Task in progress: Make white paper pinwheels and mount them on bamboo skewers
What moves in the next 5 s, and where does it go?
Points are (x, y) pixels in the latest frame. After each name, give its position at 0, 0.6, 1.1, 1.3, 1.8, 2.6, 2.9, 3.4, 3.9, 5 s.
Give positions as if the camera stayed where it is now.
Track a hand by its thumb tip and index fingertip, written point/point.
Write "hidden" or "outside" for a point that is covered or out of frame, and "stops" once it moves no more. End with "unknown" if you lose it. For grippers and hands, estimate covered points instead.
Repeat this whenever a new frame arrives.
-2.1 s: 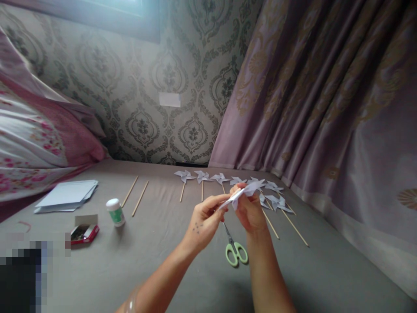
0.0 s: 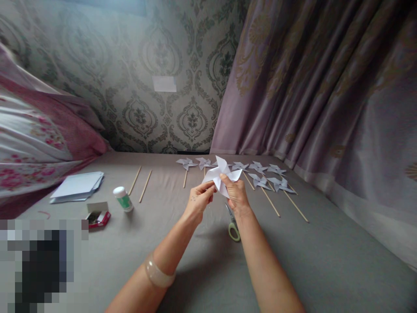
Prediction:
white paper pinwheel: (222, 176) (225, 175) (215, 171) (213, 169) (207, 167) (213, 168) (213, 169) (216, 170) (216, 172) (202, 164)
bamboo skewer: (212, 190) (215, 194) (207, 193) (205, 191) (201, 188) (205, 190) (205, 190) (207, 192) (206, 193) (199, 188)
left hand: (218, 187)/(220, 185) (210, 216)/(210, 216) (204, 215)/(204, 217) (202, 214)/(203, 216) (200, 211)/(201, 213) (201, 213)/(202, 214) (201, 213)/(202, 214) (201, 214)/(202, 217) (201, 215)/(202, 217) (201, 211)/(202, 212)
right hand: (220, 175)/(221, 176) (225, 175)/(226, 174) (236, 167)/(228, 172) (237, 170)/(233, 165) (224, 187)/(215, 182) (233, 189)/(224, 182) (233, 205)/(221, 201) (236, 185)/(231, 169) (232, 182)/(227, 170) (207, 209)/(210, 218)

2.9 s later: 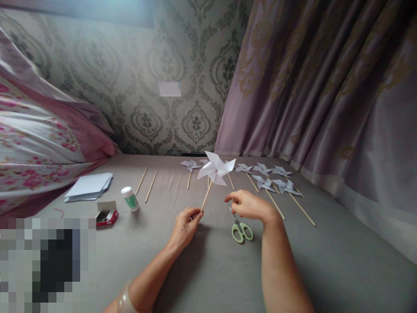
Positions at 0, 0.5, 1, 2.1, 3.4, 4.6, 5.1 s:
white paper pinwheel: (216, 170) (218, 171) (218, 173) (205, 165) (254, 159) (243, 176) (243, 178)
bamboo skewer: (208, 190) (210, 192) (209, 194) (202, 188) (252, 186) (248, 192) (248, 192)
right hand: (236, 205)/(224, 201) (239, 185)/(234, 170) (235, 182)/(229, 170) (210, 209)/(213, 218) (253, 199)/(251, 201) (253, 203)/(250, 207) (253, 204)/(250, 208)

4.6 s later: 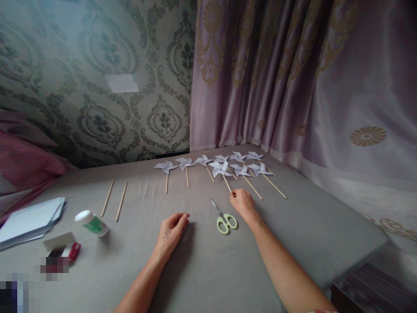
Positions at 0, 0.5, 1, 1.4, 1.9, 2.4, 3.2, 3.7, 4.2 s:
left hand: (189, 214)/(191, 218) (190, 215)/(191, 218) (190, 214)/(192, 218) (190, 215)/(191, 218) (190, 215)/(191, 218) (191, 215)/(191, 218) (191, 215)/(190, 221) (183, 213)/(183, 226) (182, 225)/(186, 221)
right hand: (233, 194)/(231, 197) (233, 195)/(232, 198) (232, 194)/(232, 197) (233, 196)/(232, 198) (233, 195)/(232, 198) (233, 195)/(232, 197) (221, 204)/(220, 207) (217, 212)/(215, 206) (220, 217)/(213, 208)

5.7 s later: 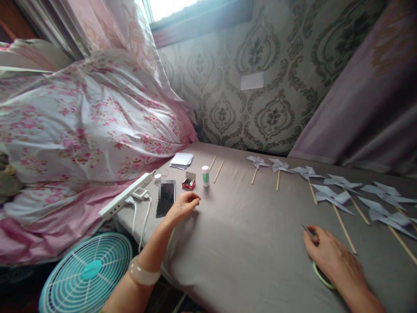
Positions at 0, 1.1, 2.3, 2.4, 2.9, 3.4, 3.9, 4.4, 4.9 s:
green-handled scissors: (317, 256) (317, 256) (317, 256) (317, 256) (317, 256) (321, 258) (324, 257) (334, 226) (337, 201)
white paper square: (182, 159) (184, 157) (173, 144) (178, 144) (229, 169) (244, 179) (264, 180) (279, 185) (288, 189)
left hand: (201, 199)/(201, 201) (186, 165)/(186, 161) (169, 146)/(168, 148) (174, 148)/(171, 150) (223, 173)/(216, 176) (241, 182)/(232, 184) (260, 180)/(252, 185) (274, 192)/(266, 194) (280, 196)/(272, 198)
right hand: (308, 233)/(308, 230) (302, 230)/(307, 230) (301, 228)/(305, 229) (299, 228)/(305, 228) (328, 242)/(338, 264) (322, 263)/(338, 280) (327, 265)/(347, 285) (321, 228)/(321, 233) (323, 199)/(325, 204)

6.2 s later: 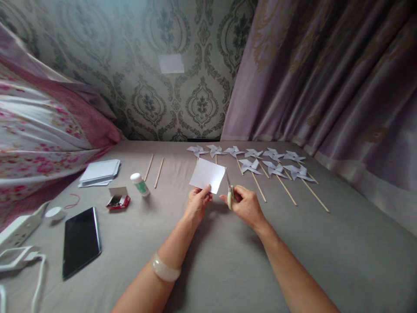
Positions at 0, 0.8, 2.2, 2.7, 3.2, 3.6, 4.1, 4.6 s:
green-handled scissors: (229, 191) (222, 207) (222, 206) (222, 206) (222, 205) (223, 204) stops
white paper square: (208, 176) (201, 171) (202, 171) (201, 171) (202, 171) (207, 173) stops
right hand: (223, 197)/(232, 203) (212, 209)/(220, 224) (213, 212)/(224, 222) (211, 212)/(225, 221) (211, 213)/(225, 220) (212, 210)/(224, 218) (212, 208)/(227, 217) (212, 208)/(228, 216)

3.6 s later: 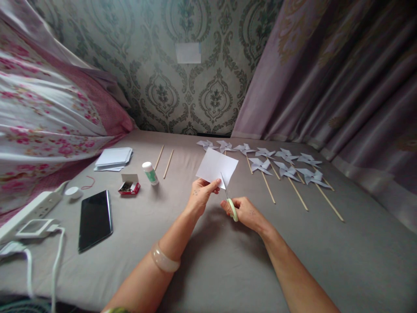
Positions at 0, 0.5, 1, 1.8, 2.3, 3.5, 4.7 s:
green-handled scissors: (229, 200) (230, 198) (230, 198) (256, 186) (263, 185) (235, 201) (231, 203)
white paper square: (217, 168) (218, 168) (218, 167) (217, 167) (234, 182) (211, 161) (215, 165)
left hand: (222, 181)/(219, 183) (219, 177)/(217, 184) (220, 177)/(215, 187) (216, 176)/(212, 184) (226, 187)/(218, 194) (216, 176)/(205, 186) (218, 178)/(215, 183)
right hand: (219, 205)/(231, 214) (220, 203)/(234, 213) (220, 203)/(235, 213) (251, 181)/(242, 196) (250, 188)/(256, 196) (228, 202)/(233, 216) (223, 209)/(235, 219)

